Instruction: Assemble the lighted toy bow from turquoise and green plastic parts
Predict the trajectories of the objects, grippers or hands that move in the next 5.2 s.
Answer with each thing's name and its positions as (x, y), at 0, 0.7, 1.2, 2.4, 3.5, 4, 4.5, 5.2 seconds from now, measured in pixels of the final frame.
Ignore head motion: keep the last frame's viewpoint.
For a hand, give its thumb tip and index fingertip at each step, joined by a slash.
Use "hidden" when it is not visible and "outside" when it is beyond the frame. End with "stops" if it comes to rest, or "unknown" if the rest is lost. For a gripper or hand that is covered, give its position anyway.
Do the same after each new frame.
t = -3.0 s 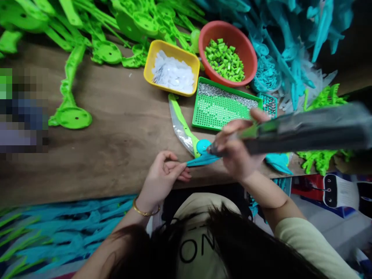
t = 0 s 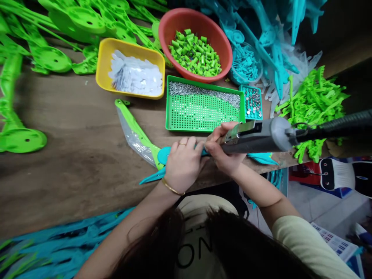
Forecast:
turquoise and green toy bow: (205, 153) (216, 155) (220, 154) (220, 153) (220, 149) (219, 149) (209, 153) (208, 152)
grey electric screwdriver: (256, 136) (243, 100) (301, 114) (270, 99) (309, 153) (283, 156) (278, 87) (268, 93)
left hand: (204, 153)/(200, 146) (209, 158)/(202, 147) (221, 164)/(212, 143) (225, 170)/(211, 142) (223, 164)/(210, 137) (221, 166)/(210, 139) (218, 156)/(205, 141) (216, 153)/(207, 141)
right hand: (200, 146)/(210, 125) (206, 102)/(208, 100) (247, 124)/(258, 104) (232, 97)/(231, 90) (263, 156)/(276, 135) (242, 163)/(245, 138) (250, 82)/(244, 86) (242, 90)/(239, 90)

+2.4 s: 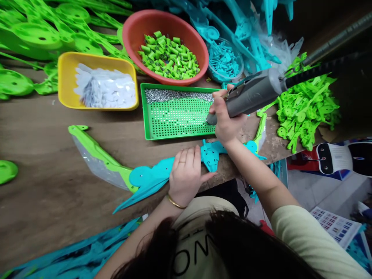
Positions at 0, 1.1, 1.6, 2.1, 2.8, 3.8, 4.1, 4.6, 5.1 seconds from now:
turquoise and green toy bow: (209, 156) (209, 152) (208, 152) (198, 158) stops
grey electric screwdriver: (250, 96) (287, 152) (266, 156) (255, 84) (247, 90) (255, 125) (254, 92) (282, 94) (273, 128)
left hand: (217, 172)/(199, 147) (213, 167)/(197, 141) (212, 169)/(197, 143) (208, 160)/(193, 146) stops
right hand: (211, 98)/(209, 91) (243, 160)/(254, 136) (224, 168)/(227, 141) (224, 82)/(221, 85) (218, 91)/(217, 90) (221, 132)/(220, 121) (226, 88)/(223, 88) (245, 99)/(243, 92) (232, 139)/(230, 131)

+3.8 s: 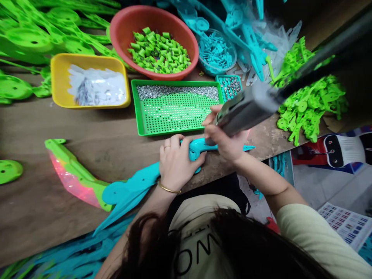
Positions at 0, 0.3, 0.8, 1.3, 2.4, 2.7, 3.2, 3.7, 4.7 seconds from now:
turquoise and green toy bow: (195, 153) (195, 152) (194, 152) (195, 152) (193, 151) (193, 152) (193, 151) (193, 151) (180, 154)
grey electric screwdriver: (244, 111) (244, 78) (269, 74) (262, 113) (281, 73) (291, 117) (266, 119) (246, 78) (297, 119)
left hand: (202, 152)/(193, 139) (202, 151)/(194, 138) (202, 152)/(195, 138) (203, 152)/(195, 139) (202, 152)/(194, 138) (202, 151)/(192, 139) (202, 151)/(193, 139) (202, 151)/(192, 139) (227, 155)/(224, 137)
right hand: (206, 120)/(208, 110) (213, 75)/(212, 76) (230, 83)/(230, 77) (220, 127)/(219, 121) (237, 82)/(235, 75) (256, 129)/(252, 114) (230, 132)/(234, 122) (212, 78)/(213, 80) (257, 127)/(252, 124)

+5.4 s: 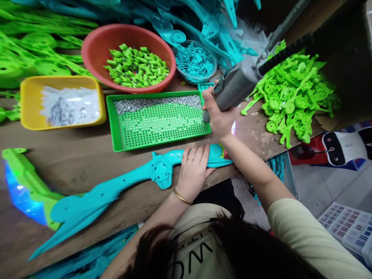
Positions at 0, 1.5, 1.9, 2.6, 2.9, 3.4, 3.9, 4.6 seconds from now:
turquoise and green toy bow: (161, 170) (160, 168) (160, 169) (162, 168) (162, 168) (165, 171) (147, 170) (139, 171)
grey electric screwdriver: (234, 88) (250, 81) (230, 86) (305, 164) (284, 154) (308, 124) (233, 71) (212, 87)
left hand: (214, 165)/(209, 146) (212, 162)/(208, 147) (213, 163)/(208, 146) (215, 161)/(208, 145) (215, 161)/(208, 145) (217, 174)/(207, 164) (207, 166)/(206, 176) (226, 171)/(227, 176)
right hand: (200, 92)/(199, 85) (216, 86)/(214, 92) (195, 94)/(194, 88) (255, 174)/(258, 141) (244, 165)/(256, 141) (268, 138)/(253, 125) (196, 90)/(198, 78) (178, 99)/(182, 96)

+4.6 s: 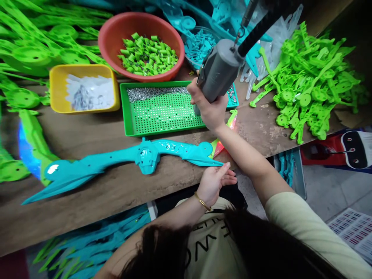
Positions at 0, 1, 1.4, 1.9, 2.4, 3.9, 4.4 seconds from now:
turquoise and green toy bow: (147, 156) (148, 154) (147, 155) (146, 158) (142, 161) (136, 166) hidden
grey electric screwdriver: (219, 74) (287, 109) (265, 92) (236, 72) (306, 58) (299, 74) outside
left hand: (230, 163)/(231, 168) (225, 165)/(220, 143) (222, 164)/(217, 144) (222, 168)/(218, 147) (220, 173)/(215, 152) (205, 176)/(207, 158) unknown
right hand: (184, 85)/(188, 83) (242, 117)/(237, 111) (229, 108)/(230, 107) (203, 84)/(207, 86) (254, 80)/(256, 66) (268, 104)/(274, 91) (261, 159)/(255, 142)

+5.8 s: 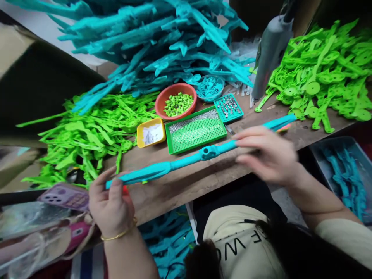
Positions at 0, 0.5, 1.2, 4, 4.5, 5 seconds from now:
turquoise and green toy bow: (208, 153) (230, 152) (240, 154) (216, 156) (124, 223) (121, 234)
left hand: (125, 177)/(111, 167) (143, 189)/(147, 180) (174, 197)/(166, 198) (173, 188)/(157, 181) (142, 221)/(114, 213) (125, 234)/(104, 243)
right hand: (237, 153)/(229, 139) (181, 194)/(178, 165) (168, 205)/(169, 183) (229, 156)/(226, 143) (222, 156)/(195, 127) (154, 130)/(154, 128)

